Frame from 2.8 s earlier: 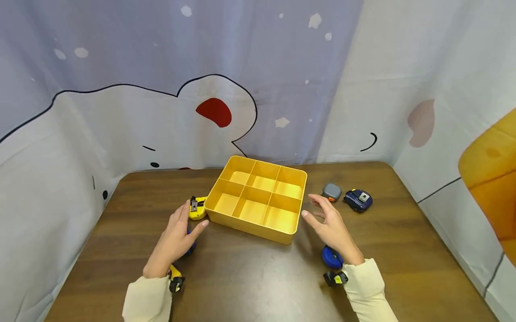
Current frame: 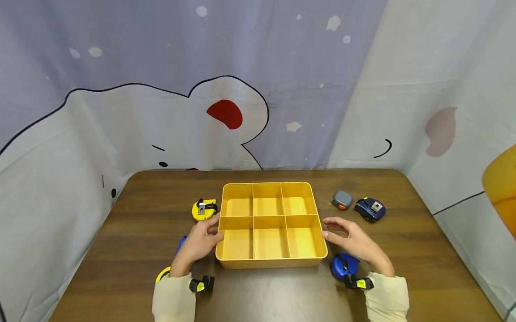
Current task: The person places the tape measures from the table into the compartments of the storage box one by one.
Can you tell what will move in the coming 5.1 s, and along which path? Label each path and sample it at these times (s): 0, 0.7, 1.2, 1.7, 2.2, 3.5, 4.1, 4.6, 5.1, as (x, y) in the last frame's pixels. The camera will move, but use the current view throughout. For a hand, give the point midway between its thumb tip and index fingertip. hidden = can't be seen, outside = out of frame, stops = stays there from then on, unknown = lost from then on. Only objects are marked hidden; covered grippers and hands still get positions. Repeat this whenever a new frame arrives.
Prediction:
bright blue tape measure: (344, 267) (342, 263) (339, 260) (335, 244) (336, 243) (335, 235) (334, 235) (317, 238) (305, 239)
right hand: (322, 225) (329, 261) (330, 257) (328, 246) (329, 245) (326, 235) (323, 232) (306, 234) (296, 235)

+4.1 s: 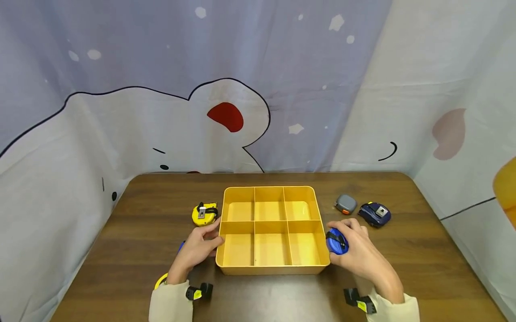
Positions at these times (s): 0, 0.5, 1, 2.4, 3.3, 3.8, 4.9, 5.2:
bright blue tape measure: (338, 241) (320, 245) (307, 245) (297, 245) (296, 248) (300, 247) stops
right hand: (326, 238) (309, 240) (299, 241) (289, 242) (293, 243) (290, 242) (352, 210) (360, 206)

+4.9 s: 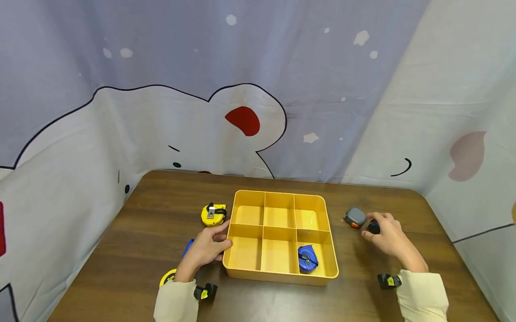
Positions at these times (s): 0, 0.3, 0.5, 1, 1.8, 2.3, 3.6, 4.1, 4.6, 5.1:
dark navy tape measure: (377, 227) (380, 226) (378, 226) (378, 225) (380, 229) (377, 230) (311, 238) (285, 248) (273, 251) (274, 253)
right hand: (362, 223) (370, 219) (370, 224) (374, 229) (374, 233) (369, 233) (306, 241) (281, 252) (269, 254) (272, 255)

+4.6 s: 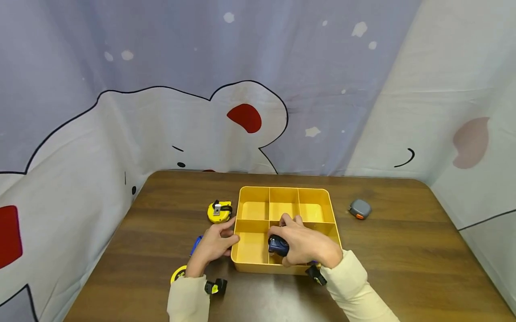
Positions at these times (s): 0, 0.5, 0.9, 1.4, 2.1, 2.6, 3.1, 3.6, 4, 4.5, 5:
dark navy tape measure: (280, 245) (281, 247) (282, 252) (282, 256) (281, 257) (281, 257) (279, 257) (286, 253) stops
right hand: (276, 249) (279, 249) (280, 252) (281, 255) (281, 256) (281, 254) (280, 255) (282, 241) (318, 224) (348, 208) (347, 206)

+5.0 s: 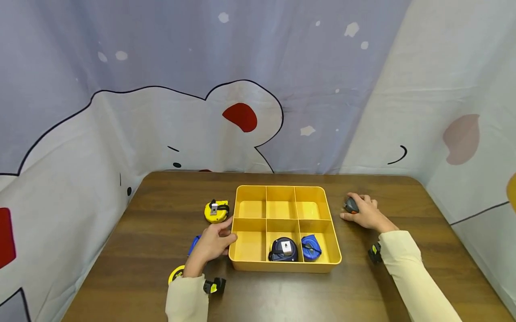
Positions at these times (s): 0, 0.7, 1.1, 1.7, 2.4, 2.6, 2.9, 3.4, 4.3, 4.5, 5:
small gray tape measure: (352, 205) (352, 206) (351, 210) (354, 215) (354, 217) (353, 216) (350, 215) (342, 220) (308, 227) (299, 229) (273, 236)
right hand: (343, 203) (342, 206) (342, 210) (345, 213) (344, 217) (343, 215) (340, 215) (331, 219) (297, 229) (288, 230) (264, 238)

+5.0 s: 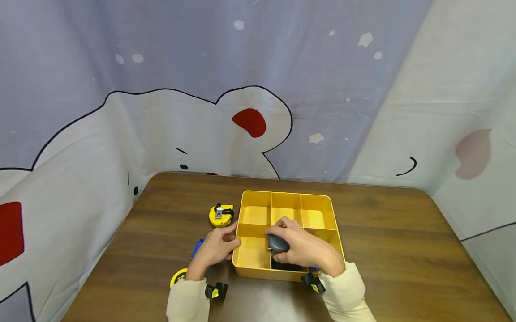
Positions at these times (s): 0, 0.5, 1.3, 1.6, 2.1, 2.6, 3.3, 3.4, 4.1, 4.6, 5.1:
small gray tape measure: (278, 243) (258, 251) (247, 254) stops
right hand: (269, 245) (251, 251) (244, 255) (244, 257) (245, 256) (249, 257) (248, 257) (247, 258) (278, 236) (326, 226) (334, 227)

